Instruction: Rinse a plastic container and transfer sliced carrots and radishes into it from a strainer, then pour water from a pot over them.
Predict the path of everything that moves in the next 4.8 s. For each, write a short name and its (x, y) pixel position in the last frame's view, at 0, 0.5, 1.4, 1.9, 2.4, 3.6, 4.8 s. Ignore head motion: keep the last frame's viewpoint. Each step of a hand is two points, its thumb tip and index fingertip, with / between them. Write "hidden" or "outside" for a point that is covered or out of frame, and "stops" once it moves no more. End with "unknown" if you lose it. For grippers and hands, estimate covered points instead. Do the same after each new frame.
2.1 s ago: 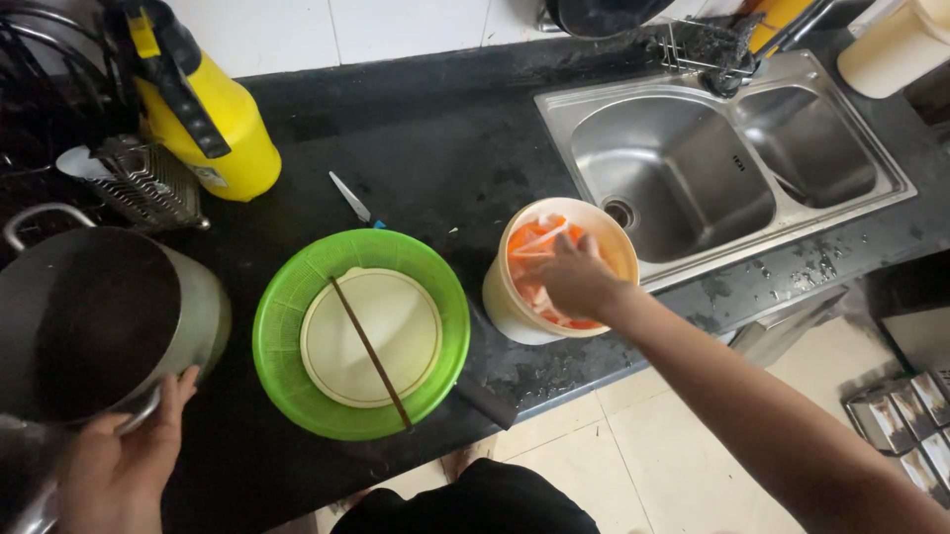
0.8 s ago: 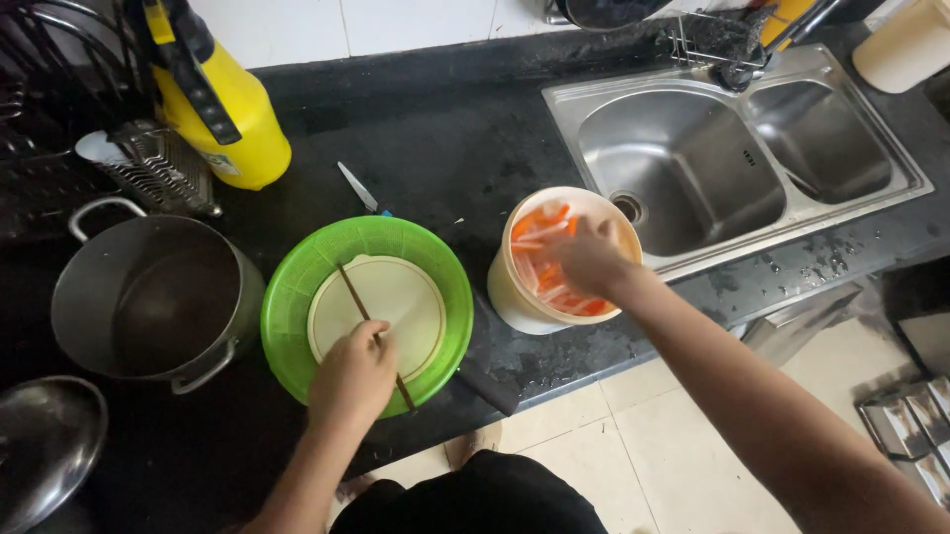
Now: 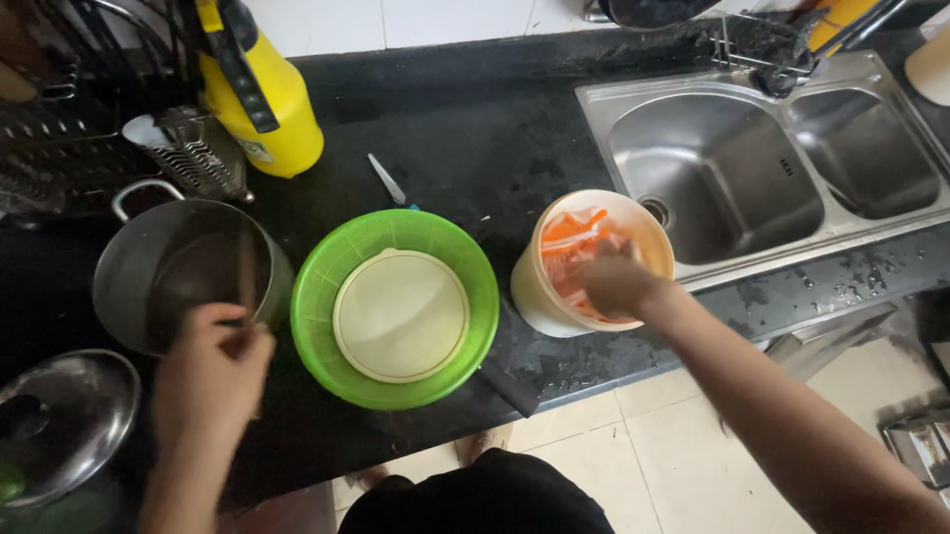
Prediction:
brown wooden chopsticks: (248, 297) (221, 300) hidden hidden hidden hidden hidden
round cream plastic lid: (401, 314) (401, 314) (401, 314) (411, 337) (420, 336) (652, 256) (608, 270)
left hand: (262, 339)/(242, 327) (286, 323)/(279, 308) (377, 273)/(377, 272) (365, 277)/(363, 286) (373, 277)/(367, 284) (593, 325)/(614, 311) (574, 269)/(517, 230)
right hand: (592, 291)/(563, 290) (616, 283)/(586, 278) (631, 279)/(631, 284) (634, 283)/(630, 286) (646, 319)/(628, 318) (739, 231)/(719, 224) (645, 239)/(617, 260)

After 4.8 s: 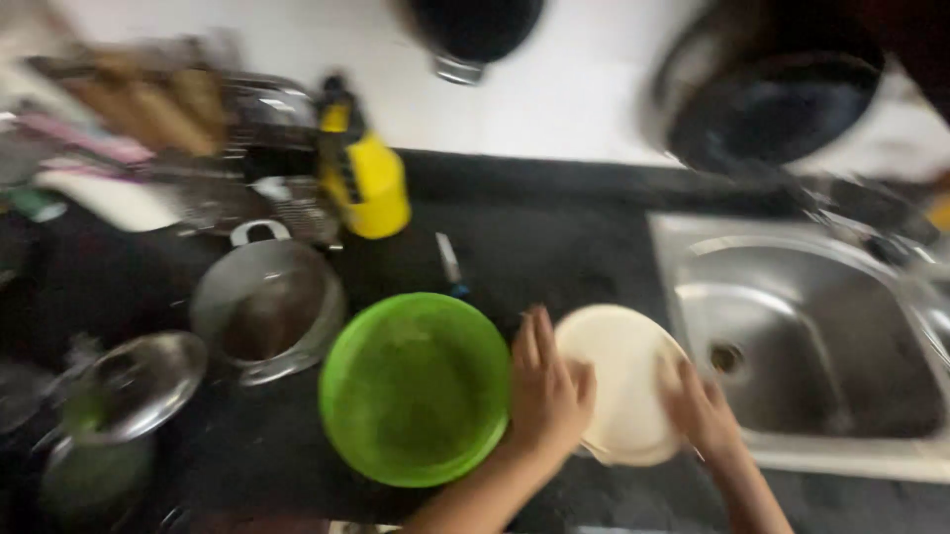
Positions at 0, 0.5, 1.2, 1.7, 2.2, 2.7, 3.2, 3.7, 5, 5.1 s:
round cream plastic lid: (619, 381) (382, 352) outside outside outside outside stops
cream plastic tub of sliced vegetables: (619, 398) (395, 383) (40, 361) (25, 289) (24, 272) (9, 254) stops
large green plastic strainer: (417, 389) (417, 389) (417, 389) (417, 389) (417, 389) (417, 389) (377, 341) (196, 294) hidden hidden

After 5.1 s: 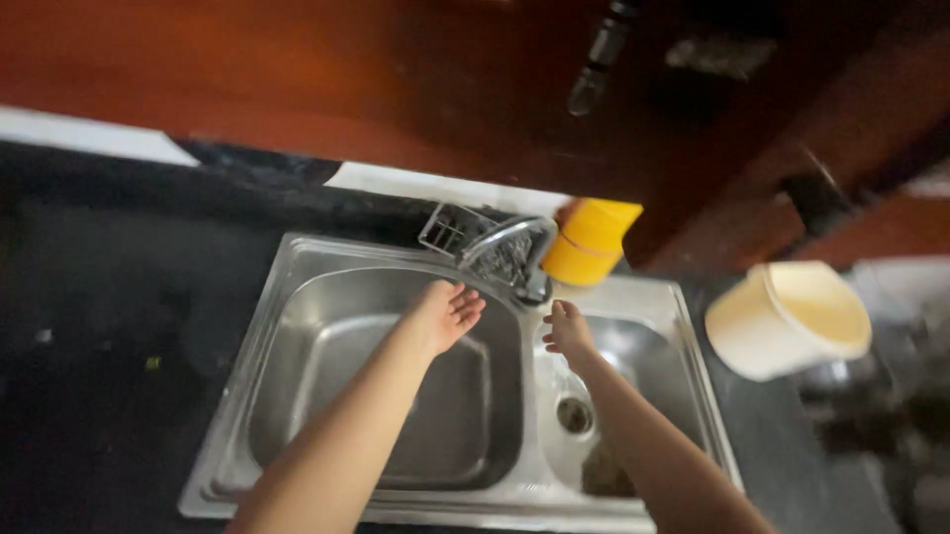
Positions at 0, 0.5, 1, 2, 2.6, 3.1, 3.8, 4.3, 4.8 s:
chrome faucet lever: (534, 288) (543, 278) (551, 287) (551, 287) (557, 289) (548, 292) (528, 299) (528, 299) hidden
left hand: (458, 287)/(462, 286) (446, 268)/(452, 264) (466, 268)/(465, 275) (458, 289)/(458, 291) (437, 376)/(442, 366) (397, 412)/(395, 416) outside/(369, 505) outside outside
right hand: (559, 302)/(558, 306) (535, 291)/(535, 291) (425, 258)/(418, 266) (528, 293)/(519, 306) (560, 292)/(554, 296) (457, 371)/(459, 375) outside/(508, 494) outside outside

